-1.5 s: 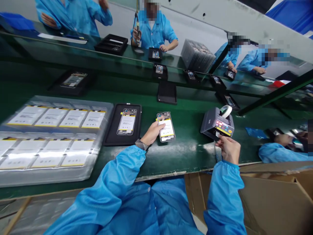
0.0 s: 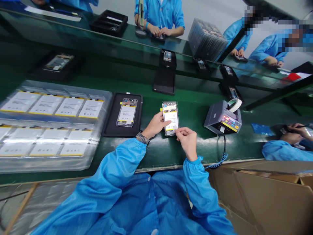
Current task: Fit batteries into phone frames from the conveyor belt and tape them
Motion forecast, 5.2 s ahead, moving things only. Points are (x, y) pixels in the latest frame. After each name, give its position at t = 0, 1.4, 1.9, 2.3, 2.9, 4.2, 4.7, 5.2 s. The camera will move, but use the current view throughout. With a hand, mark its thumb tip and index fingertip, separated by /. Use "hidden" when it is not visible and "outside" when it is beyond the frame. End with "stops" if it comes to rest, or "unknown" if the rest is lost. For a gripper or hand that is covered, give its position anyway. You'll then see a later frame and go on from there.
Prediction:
phone frame with battery: (171, 118) (154, 113) (152, 74) stops
white and yellow battery: hidden hidden hidden hidden hidden outside outside (104, 124)
left hand: (174, 123)/(171, 113) (167, 113)/(169, 110) (167, 122)/(168, 122) (167, 123)/(169, 123) (169, 123)/(169, 125) unknown
right hand: (175, 129)/(177, 132) (171, 120)/(173, 122) (158, 79)/(160, 82) (155, 79)/(157, 82) (169, 100)/(168, 101) (174, 111)/(173, 112) stops

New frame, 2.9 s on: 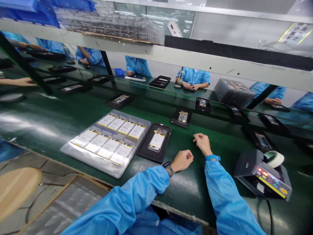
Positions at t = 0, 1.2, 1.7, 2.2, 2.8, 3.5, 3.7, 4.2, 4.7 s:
white and yellow battery: hidden (87, 140) (87, 138) (142, 144) (190, 149) (187, 150) (186, 150) (187, 151) (185, 148)
right hand: (195, 136)/(193, 137) (198, 147)/(197, 149) (198, 146)/(197, 149) (198, 146)/(197, 149) (198, 146)/(197, 149) (195, 147)/(193, 150) (194, 147)/(193, 149) (195, 148)/(194, 148) (218, 141)/(210, 151)

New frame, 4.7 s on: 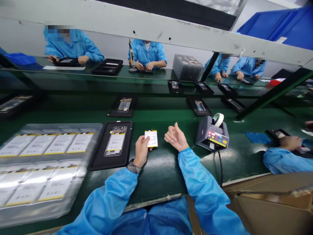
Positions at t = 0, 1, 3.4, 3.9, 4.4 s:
white and yellow battery: (151, 138) (151, 139) (152, 139) (144, 130) (152, 137)
open phone frame: (200, 106) (200, 106) hidden (156, 117) (150, 138)
left hand: (150, 137)/(149, 138) (150, 137)/(149, 138) (148, 135)/(148, 138) (140, 130)/(140, 130) (152, 139)/(149, 138)
right hand: (175, 122)/(171, 133) (161, 129)/(163, 134) unknown

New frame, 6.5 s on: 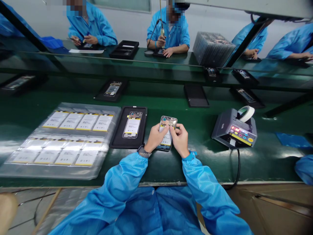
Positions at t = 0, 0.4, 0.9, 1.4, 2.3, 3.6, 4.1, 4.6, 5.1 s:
white and yellow battery: (166, 136) (167, 137) (168, 138) (165, 135) (166, 135) (174, 131) stops
open phone frame: (166, 133) (167, 134) (168, 135) (165, 134) (166, 134) (174, 130) stops
small piece of tape: hidden hidden hidden hidden (232, 144) (177, 142) (177, 143) hidden hidden
left hand: (169, 127)/(169, 127) (170, 128)/(170, 128) (171, 128)/(170, 130) (170, 125)/(168, 129) (168, 126)/(168, 129) (175, 136)/(174, 126) stops
right hand: (171, 127)/(172, 128) (172, 128)/(173, 130) (172, 128)/(173, 130) (213, 137)/(210, 140) (232, 141)/(234, 147) (178, 142)/(180, 145) (178, 142)/(182, 146) (177, 141)/(178, 142) (174, 140)/(176, 141)

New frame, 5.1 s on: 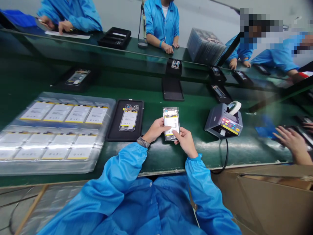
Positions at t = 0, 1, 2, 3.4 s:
white and yellow battery: (171, 125) (166, 86) (161, 87) (161, 87)
open phone frame: (171, 123) (166, 85) (161, 86) (161, 86)
open phone frame: (219, 92) (219, 92) (219, 92) (203, 78)
left hand: (172, 128)/(172, 120) (167, 118)/(166, 121) (169, 123)/(168, 126) (166, 124)/(167, 126)
right hand: (173, 131)/(174, 133) (168, 84)/(168, 88) (206, 95)/(210, 95) (203, 80)/(200, 82)

